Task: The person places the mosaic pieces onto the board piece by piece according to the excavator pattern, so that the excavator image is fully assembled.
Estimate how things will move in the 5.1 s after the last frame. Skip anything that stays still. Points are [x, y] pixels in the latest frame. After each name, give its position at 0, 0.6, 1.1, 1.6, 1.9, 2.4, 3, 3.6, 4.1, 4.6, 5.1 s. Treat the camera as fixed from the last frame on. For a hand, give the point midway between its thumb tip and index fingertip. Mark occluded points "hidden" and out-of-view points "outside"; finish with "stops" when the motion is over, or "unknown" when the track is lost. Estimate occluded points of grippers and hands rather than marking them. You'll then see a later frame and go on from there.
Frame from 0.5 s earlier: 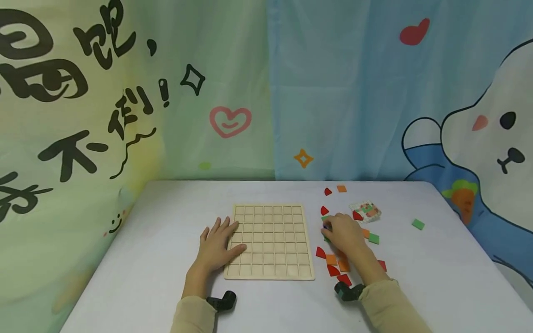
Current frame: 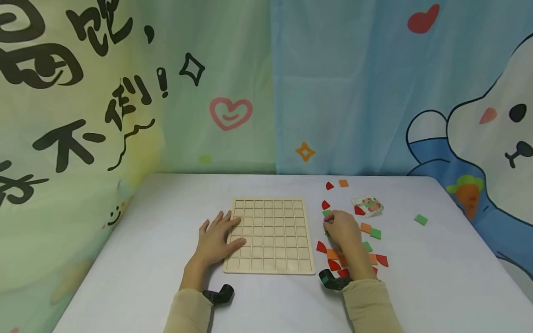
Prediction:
blue semicircle mosaic piece: [325, 218] [324, 212] [310, 216] [301, 218] stops
right hand: [330, 222] [328, 213] [318, 211] [306, 212] [304, 212] [307, 213] [306, 215] [306, 217] [306, 219] [306, 219] [317, 211]

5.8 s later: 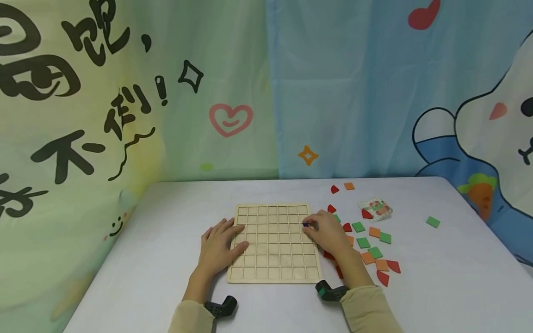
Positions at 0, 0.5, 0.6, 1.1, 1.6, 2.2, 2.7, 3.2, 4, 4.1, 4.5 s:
orange square mosaic tile: [349, 186] [349, 186] [349, 186] [349, 186] [349, 186] [349, 186] [349, 186] [349, 188] [306, 236] stops
right hand: [307, 224] [311, 225] [312, 225] [309, 223] [313, 220] [353, 185] [353, 186] [353, 189] [313, 232] stops

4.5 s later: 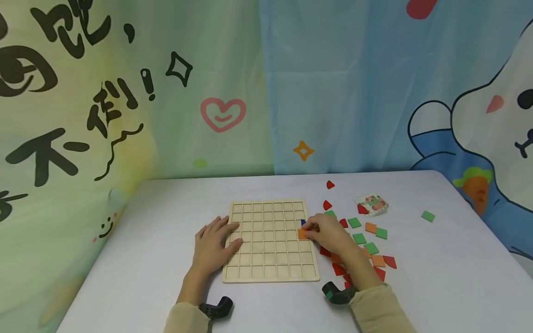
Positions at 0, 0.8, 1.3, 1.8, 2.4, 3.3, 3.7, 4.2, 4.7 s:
green square mosaic tile: [381, 233] [381, 233] [381, 233] [381, 233] [381, 233] [384, 228] [348, 216] [296, 219] [295, 222]
right hand: [308, 230] [309, 231] [309, 232] [309, 234] [381, 226] [384, 225] [351, 213] [303, 215] [301, 217]

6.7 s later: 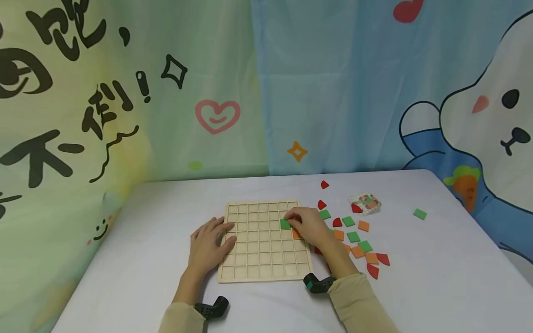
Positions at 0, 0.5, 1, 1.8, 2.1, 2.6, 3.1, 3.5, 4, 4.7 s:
green square mosaic tile: [348, 221] [348, 221] [348, 221] [348, 221] [346, 221] [346, 221] [345, 216] [319, 214] [297, 223] [288, 231]
right hand: [292, 219] [291, 221] [323, 214] [350, 219] [350, 219] [350, 219] [349, 213] [326, 211] [303, 220] [294, 227]

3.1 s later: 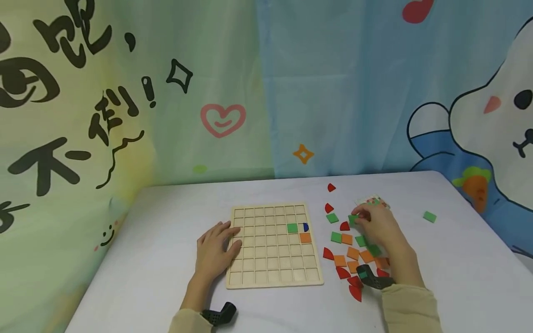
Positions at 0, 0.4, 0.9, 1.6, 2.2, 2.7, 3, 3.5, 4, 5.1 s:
green square mosaic tile: [353, 220] [327, 217] [305, 227] [296, 235] stops
right hand: [357, 216] [333, 215] [310, 224] [302, 231] [300, 234] [300, 234] [305, 230] [333, 214] stops

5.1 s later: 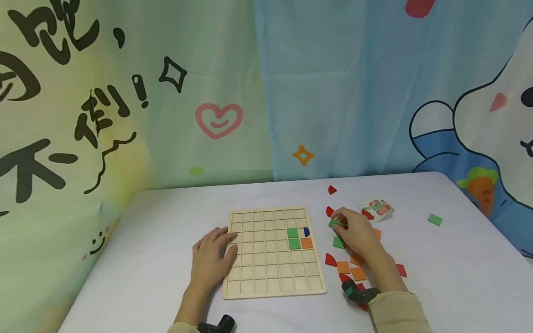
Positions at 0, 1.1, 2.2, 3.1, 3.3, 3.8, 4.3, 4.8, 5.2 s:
green square mosaic tile: [335, 223] [292, 237] [282, 244] stops
green square mosaic tile: [338, 242] [338, 242] [338, 242] [338, 242] [338, 242] [338, 242] [325, 240] [323, 238] [319, 234]
right hand: [336, 220] [300, 231] [289, 241] [287, 242] [300, 234] [342, 238] [328, 237] [325, 237] [323, 231]

